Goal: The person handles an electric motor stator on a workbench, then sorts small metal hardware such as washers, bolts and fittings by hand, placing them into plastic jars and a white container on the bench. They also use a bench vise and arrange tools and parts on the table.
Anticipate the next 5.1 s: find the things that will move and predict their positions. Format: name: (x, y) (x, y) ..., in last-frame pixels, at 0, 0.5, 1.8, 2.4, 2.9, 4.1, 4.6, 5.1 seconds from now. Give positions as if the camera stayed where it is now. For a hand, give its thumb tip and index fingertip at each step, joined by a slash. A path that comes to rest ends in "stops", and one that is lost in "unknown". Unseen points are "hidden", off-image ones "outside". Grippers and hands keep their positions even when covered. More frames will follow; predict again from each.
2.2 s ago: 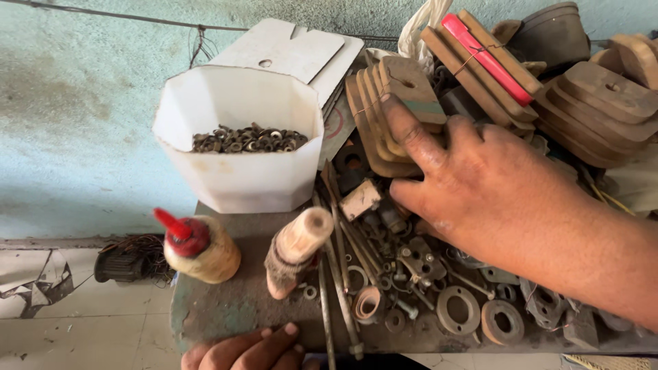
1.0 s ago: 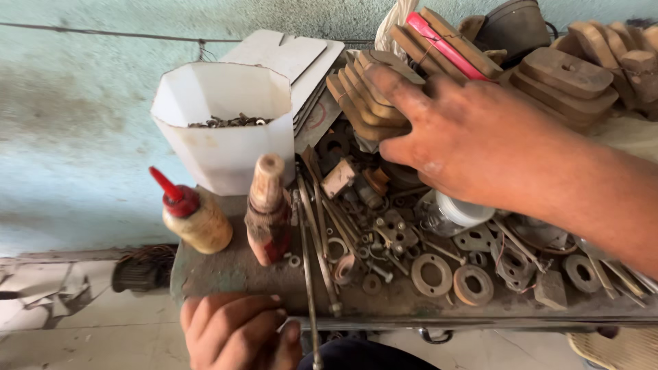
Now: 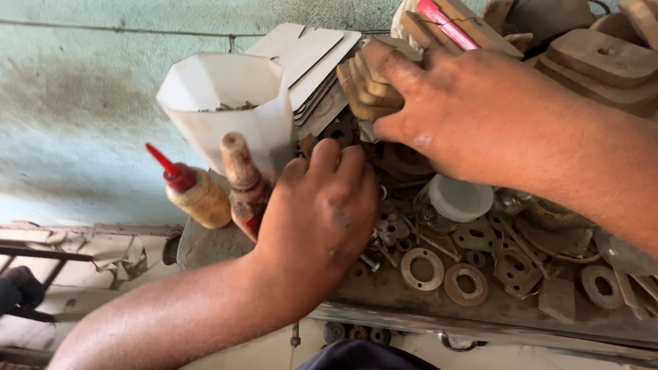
wired stack of wooden plates with green mark: (374, 80) (378, 81) (376, 86) (368, 101) (395, 112) stops
long thin steel bolt: (295, 331) (295, 331) (295, 331) (295, 331) (295, 331) (295, 331) (295, 331) (325, 255)
long steel bolt with nut: (314, 245) (314, 245) (314, 245) (314, 245) (314, 245) (314, 245) (314, 245) (320, 257)
left hand: (353, 210)/(345, 200) (348, 215)/(354, 201) (359, 223)/(359, 195) (239, 274)/(231, 272) (260, 284)/(246, 282) (270, 296)/(252, 289) stops
right hand: (416, 132)/(385, 125) (419, 132)/(399, 129) (411, 139)/(393, 134) (407, 174)/(379, 156) (384, 224)/(345, 197) (393, 227)/(381, 195) outside/(350, 337) (338, 294)/(356, 285)

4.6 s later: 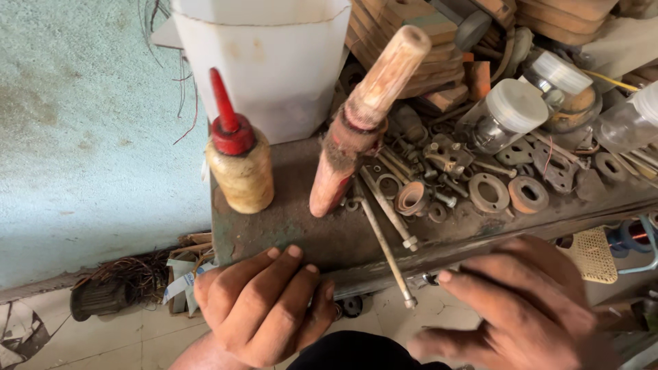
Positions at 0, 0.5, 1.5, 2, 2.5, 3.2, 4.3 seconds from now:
long thin steel bolt: (383, 242) (378, 207) (376, 195) stops
long steel bolt with nut: (386, 206) (388, 204) (398, 196) (389, 203) (388, 203) (378, 179) (378, 179)
left hand: (321, 275)/(312, 269) (326, 270)/(310, 267) (328, 274)/(309, 274) (326, 278)/(304, 279) (327, 280)/(304, 278) (313, 266)/(296, 271) (350, 248)/(352, 242)
right hand: (414, 330)/(450, 272) (393, 245)/(426, 223) (419, 231)/(445, 222) (409, 249)/(436, 239) (414, 252)/(426, 242) (415, 261)/(436, 260) (607, 242)/(621, 235)

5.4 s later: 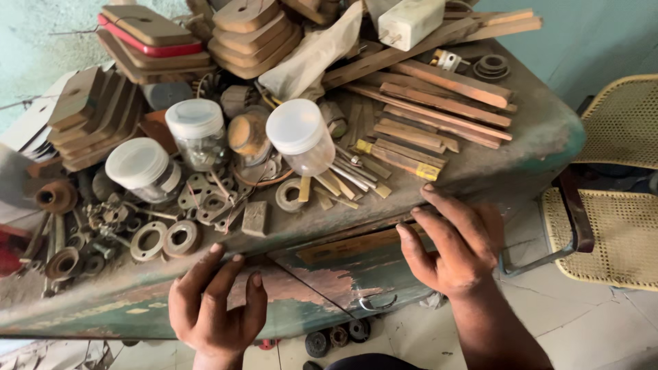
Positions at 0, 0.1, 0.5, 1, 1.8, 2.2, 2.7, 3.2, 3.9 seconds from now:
pale wooden stick: (504, 29) (504, 29) (504, 29) (504, 29) (504, 29) (504, 29) (504, 29) (504, 29) outside
left hand: (252, 268)/(236, 259) (253, 268)/(237, 260) (261, 274)/(251, 273) (345, 286)/(332, 279) (484, 198)/(460, 198) (398, 283)/(387, 280) (406, 281)/(400, 272) (520, 179)/(513, 198) (518, 159)/(512, 168)
right hand: (404, 223)/(419, 210) (405, 222)/(421, 211) (408, 218)/(425, 215) (478, 216)/(498, 196) (564, 142)/(553, 142) (550, 143)/(544, 154) (541, 131)/(547, 134) (489, 48)/(490, 16) outside

